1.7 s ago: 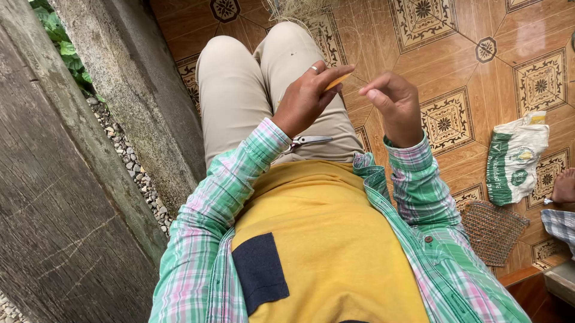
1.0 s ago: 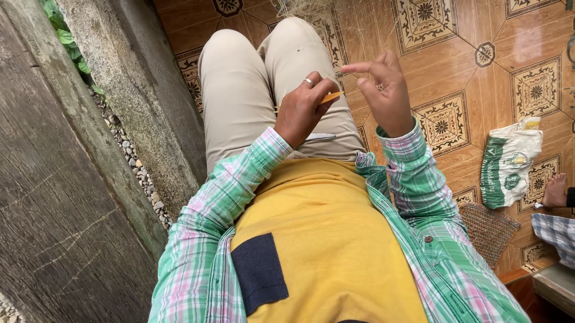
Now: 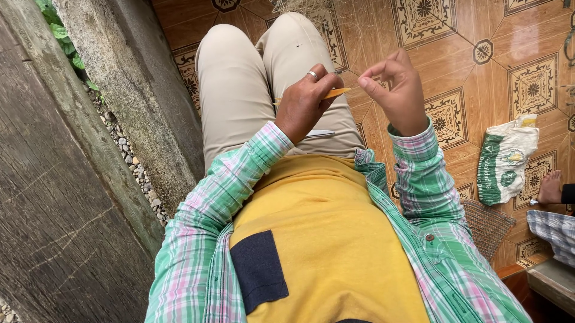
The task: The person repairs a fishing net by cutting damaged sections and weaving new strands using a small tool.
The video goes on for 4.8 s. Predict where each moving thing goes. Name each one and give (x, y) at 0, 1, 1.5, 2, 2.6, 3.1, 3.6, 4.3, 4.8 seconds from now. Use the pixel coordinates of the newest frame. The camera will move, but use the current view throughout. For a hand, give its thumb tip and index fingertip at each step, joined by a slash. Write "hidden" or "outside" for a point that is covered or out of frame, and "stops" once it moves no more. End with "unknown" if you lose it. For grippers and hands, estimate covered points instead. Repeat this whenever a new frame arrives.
scissors with white and purple handles: (313, 134) (309, 124) (355, 116) (362, 103) (362, 100) (357, 100) (351, 101) (356, 32) (338, 40)
orange netting needle: (333, 93) (304, 122) (345, 124) (351, 116) (354, 116) (352, 116) (344, 116) (350, 48) (334, 57)
pale nylon fishing net: (304, 7) outside outside outside outside stops
left hand: (334, 93)/(336, 87) (295, 134)/(302, 113) (356, 137)/(354, 122) (364, 122)/(363, 114) (358, 123)/(360, 106) (353, 119)/(358, 101) (351, 120)/(356, 100) (358, 54)/(369, 36) (348, 61)/(348, 65)
right hand: (361, 77)/(366, 78) (395, 67)/(398, 69) (395, 67)/(399, 69) (392, 70)/(397, 71) (390, 70)/(393, 72) (391, 68)/(391, 69) (394, 69)/(394, 71) (401, 76)/(402, 78) (398, 64)/(398, 60)

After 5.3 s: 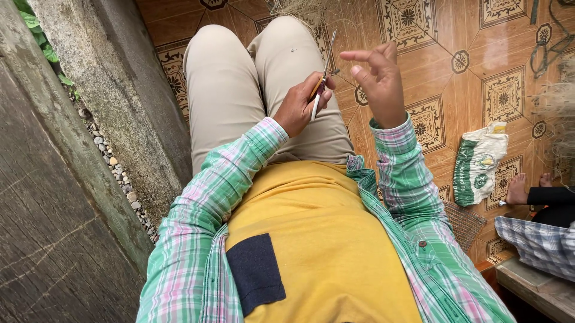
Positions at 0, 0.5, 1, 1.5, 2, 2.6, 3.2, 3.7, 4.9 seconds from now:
scissors with white and purple handles: (323, 78) (325, 79) (323, 78) (324, 77) (347, 103) (361, 106) (361, 102) (361, 102) (294, 143)
orange netting needle: (316, 88) (316, 90) (315, 90) (316, 89) (336, 111) (350, 113) (354, 113) (354, 114) (286, 133)
pale nylon fishing net: (304, 8) (306, 7) (305, 6) (303, 7) (303, 7) (308, 7) (307, 8) (306, 8) (313, 1)
left hand: (330, 91)/(331, 91) (331, 94)/(331, 92) (329, 92)/(331, 91) (331, 92)/(331, 91) (347, 120)/(342, 116) (361, 123)/(352, 120) (356, 120)/(352, 107) (355, 119)/(353, 106) (275, 146)/(276, 139)
right hand: (354, 67)/(346, 54) (334, 69)/(337, 65) (347, 66)/(351, 64) (354, 69)/(358, 67) (381, 67)/(385, 72) (389, 70)/(393, 78) (389, 72)/(391, 75) (388, 75)/(391, 76) (398, 79)/(400, 76)

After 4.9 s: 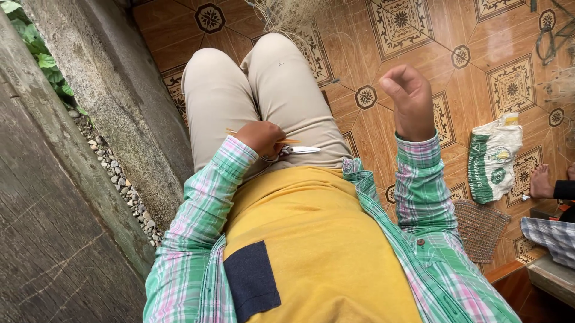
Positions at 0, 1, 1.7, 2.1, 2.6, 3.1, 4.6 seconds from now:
orange netting needle: (284, 141) (333, 67) (304, 84) (328, 69) (346, 64) (333, 71) (330, 97)
pale nylon fishing net: (291, 16) (304, 1) (298, 15) (296, 13) (305, 14) (304, 16) (299, 18)
left hand: (274, 154)/(274, 148) (338, 77)/(351, 48) (311, 85)/(311, 81) (341, 80)/(340, 63) (383, 71)/(386, 66) (371, 81)/(369, 76) (347, 93)/(345, 91)
right hand: (380, 80)/(382, 77) (397, 90)/(381, 92) (382, 78)/(382, 75) (377, 96)/(381, 93) (380, 101)/(382, 98) (385, 94)/(388, 89) (355, 94)/(355, 91)

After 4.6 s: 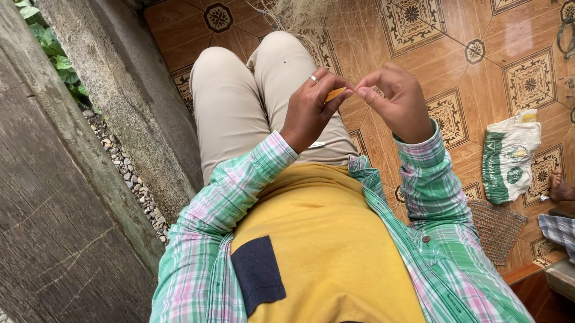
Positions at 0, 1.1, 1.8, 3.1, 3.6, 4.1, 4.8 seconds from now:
scissors with white and purple handles: (317, 144) (294, 145) (314, 108) (307, 95) (307, 98) (301, 96) (341, 66)
orange netting needle: (333, 94) (286, 135) (301, 119) (296, 115) (294, 114) (282, 100) (325, 68)
pale nylon fishing net: (302, 15) (298, 16) (296, 22) (289, 25) (290, 26) (288, 28) (294, 25)
left hand: (350, 90)/(348, 88) (271, 144)/(282, 132) (305, 128)/(302, 102) (296, 110)/(291, 95) (296, 117)/(295, 97) (310, 111)/(307, 106) (356, 86)/(348, 86)
right hand: (359, 91)/(358, 87) (351, 69)/(349, 73) (352, 78)/(349, 83) (363, 83)/(344, 76) (352, 83)/(340, 79) (340, 88)/(342, 91) (363, 94)/(366, 94)

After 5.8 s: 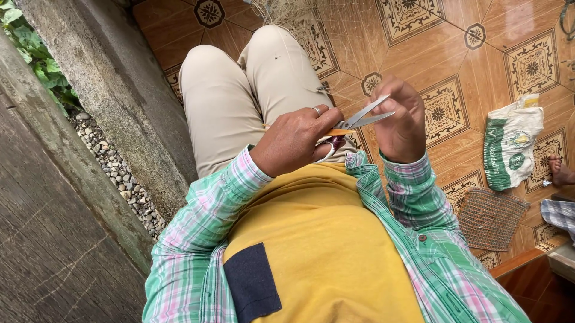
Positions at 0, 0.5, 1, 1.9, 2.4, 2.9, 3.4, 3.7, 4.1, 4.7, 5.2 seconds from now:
scissors with white and purple handles: (347, 126) (347, 125) (343, 125) (340, 127) (329, 113) (347, 59) (330, 69) (326, 74) (343, 74) (336, 100) (337, 99)
orange netting needle: (337, 132) (337, 133) (333, 132) (330, 135) (308, 117) (321, 63) (309, 77) (308, 85) (322, 84) (318, 109) (321, 112)
pale nylon fishing net: (289, 12) (288, 11) (288, 12) (288, 16) (282, 15) (279, 16) (286, 19) (282, 21) (282, 22) (280, 21) (278, 5)
left hand: (336, 142)/(330, 127) (333, 140)/(331, 125) (331, 138)/(328, 124) (323, 141)/(322, 130) (330, 134)/(326, 123) (364, 80)/(362, 77) (353, 84)/(350, 85) (348, 88)/(349, 82) (367, 91)/(367, 84) (354, 105)/(350, 100) (349, 101)/(345, 100)
right hand: (383, 101)/(384, 103) (386, 109)/(388, 109) (382, 114)/(385, 113) (376, 122)/(382, 122) (396, 114)/(399, 114) (381, 122)/(381, 123) (383, 115)/(391, 109) (381, 109)/(392, 105) (358, 120)/(368, 117) (365, 106)/(361, 92) (361, 97)/(346, 85)

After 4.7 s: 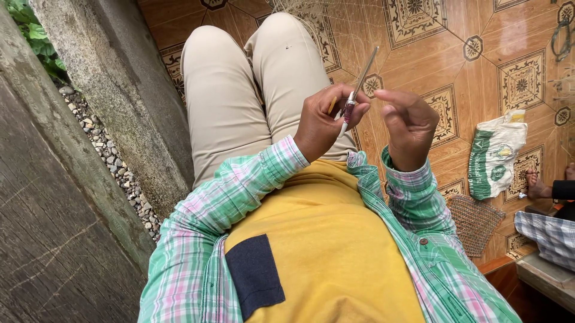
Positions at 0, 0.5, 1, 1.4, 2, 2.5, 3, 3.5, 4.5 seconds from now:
scissors with white and purple handles: (352, 97) (352, 96) (352, 95) (336, 82) (334, 85) (317, 97) (324, 98) (321, 96) (305, 87)
orange netting needle: (332, 105) (335, 108) (334, 106) (316, 96) (318, 98) (308, 108) (312, 108) (314, 109) (298, 103)
pale nylon fishing net: (304, 8) outside outside (302, 1) (303, 2) outside outside outside (301, 2)
left hand: (370, 104)/(367, 98) (365, 100)/(361, 98) (363, 99)/(361, 96) (360, 98)/(355, 83) (352, 92)/(346, 90) (322, 105)/(312, 88) (318, 103)/(315, 88) (317, 98)/(313, 88) (324, 95)/(317, 86)
right hand: (380, 106)/(377, 91) (377, 96)/(364, 83) (365, 96)/(361, 90) (360, 99)/(359, 95) (353, 95)/(349, 89) (364, 73)/(359, 72) (352, 83)/(353, 80) (348, 88)/(347, 83) (378, 85)/(373, 82)

